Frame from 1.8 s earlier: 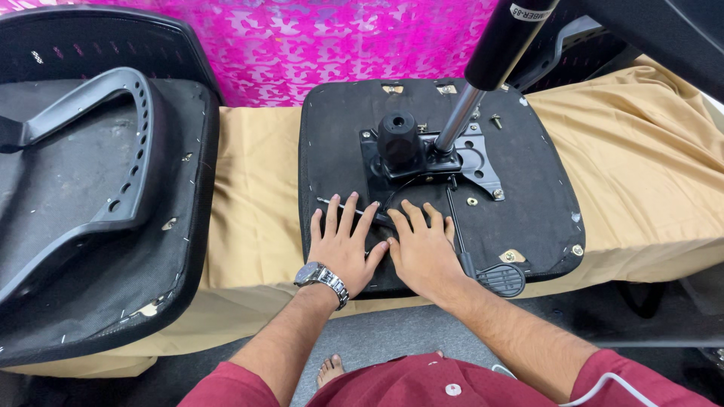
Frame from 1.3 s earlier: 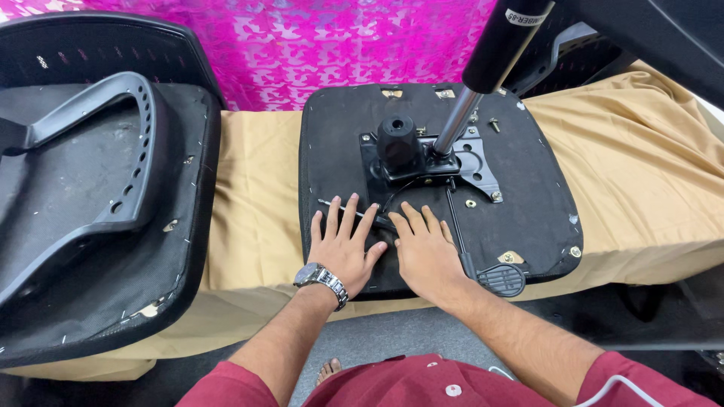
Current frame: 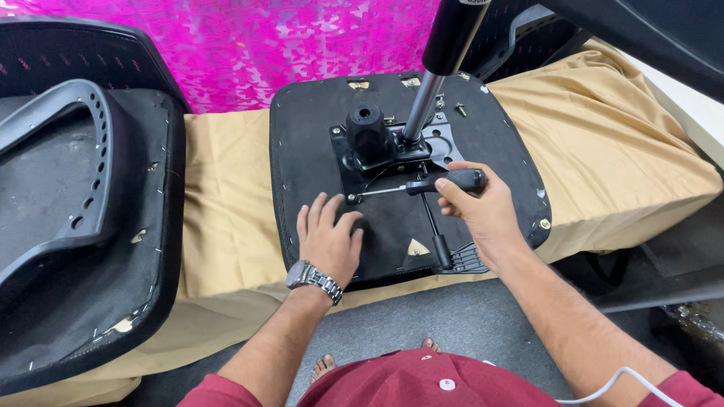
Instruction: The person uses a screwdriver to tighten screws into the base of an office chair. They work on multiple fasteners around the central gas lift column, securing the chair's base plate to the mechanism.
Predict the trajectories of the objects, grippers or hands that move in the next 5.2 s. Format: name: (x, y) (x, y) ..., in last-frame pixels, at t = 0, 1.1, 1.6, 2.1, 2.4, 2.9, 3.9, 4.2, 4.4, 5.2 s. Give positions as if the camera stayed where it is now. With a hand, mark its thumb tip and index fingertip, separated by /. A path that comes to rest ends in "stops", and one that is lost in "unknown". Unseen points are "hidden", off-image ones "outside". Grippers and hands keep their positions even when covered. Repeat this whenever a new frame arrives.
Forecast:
black-handled screwdriver: (428, 185) (455, 218) (456, 218) (445, 211) (428, 207) (428, 203) (422, 199) (422, 204) (437, 202) (430, 200)
left hand: (356, 233)/(356, 217) (409, 249)/(413, 245) (410, 251)/(414, 248) (410, 253)/(413, 246) (409, 254)/(410, 248) (412, 257)/(408, 249) (418, 258)/(409, 252) (417, 259)/(410, 252) stops
right hand: (441, 184)/(449, 168) (457, 187)/(459, 181) (459, 190)/(459, 181) (425, 207)/(437, 188) (415, 220)/(419, 196) (415, 219)/(416, 193) (412, 215)/(414, 198) (406, 220)/(414, 197) (414, 212)/(419, 195) (415, 216)/(422, 191)

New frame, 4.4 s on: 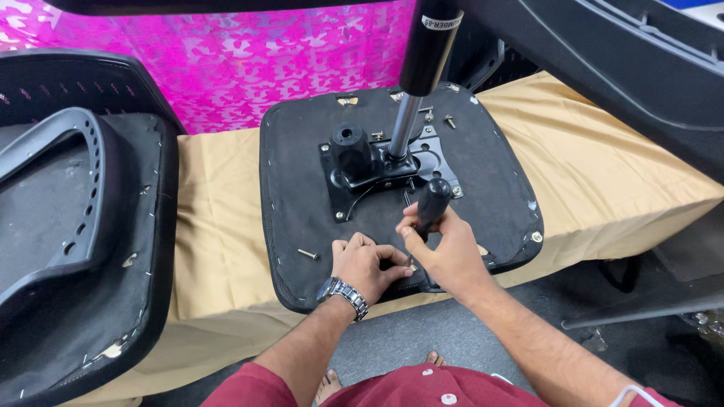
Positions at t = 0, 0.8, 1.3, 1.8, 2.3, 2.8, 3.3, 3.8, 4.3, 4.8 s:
black-handled screwdriver: (425, 220) (419, 218) (413, 220) (426, 221) (419, 218) (422, 223) (420, 222) (418, 220) (408, 218) (412, 217)

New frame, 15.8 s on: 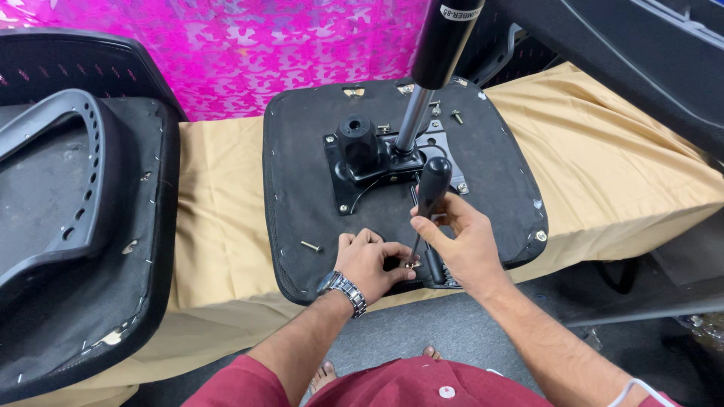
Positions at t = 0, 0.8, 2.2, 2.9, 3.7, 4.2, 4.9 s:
black-handled screwdriver: (427, 205) (427, 210) (435, 216) (442, 218) (441, 209) (439, 218) (444, 209)
right hand: (415, 223)/(417, 199) (410, 228)/(413, 210) (424, 236)/(424, 206) (420, 233)/(425, 207) (425, 224)/(428, 198) (417, 228)/(424, 208) (431, 227)/(433, 202)

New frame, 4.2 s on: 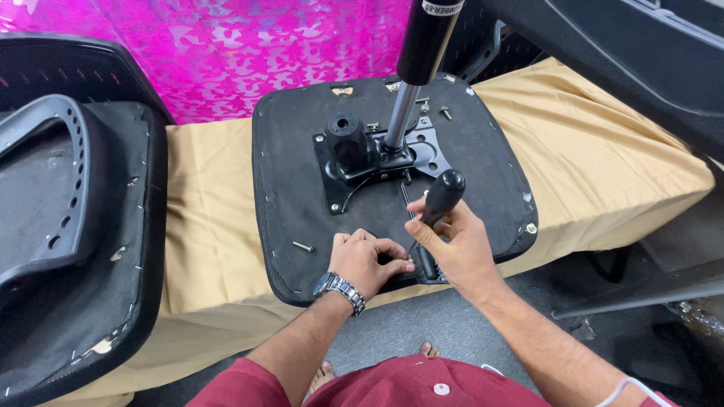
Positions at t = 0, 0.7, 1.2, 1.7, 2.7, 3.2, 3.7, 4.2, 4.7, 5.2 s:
black-handled screwdriver: (431, 215) (436, 206) (439, 206) (436, 211) (429, 202) (429, 198) (437, 199) (438, 198) (434, 207) (434, 209)
right hand: (409, 226)/(416, 206) (424, 224)/(425, 199) (420, 224)/(427, 190) (414, 224)/(421, 199) (413, 221)/(418, 188) (420, 216)/(422, 186) (424, 219)/(427, 187) (422, 216)/(425, 184) (413, 220)/(420, 190) (412, 225)/(416, 195)

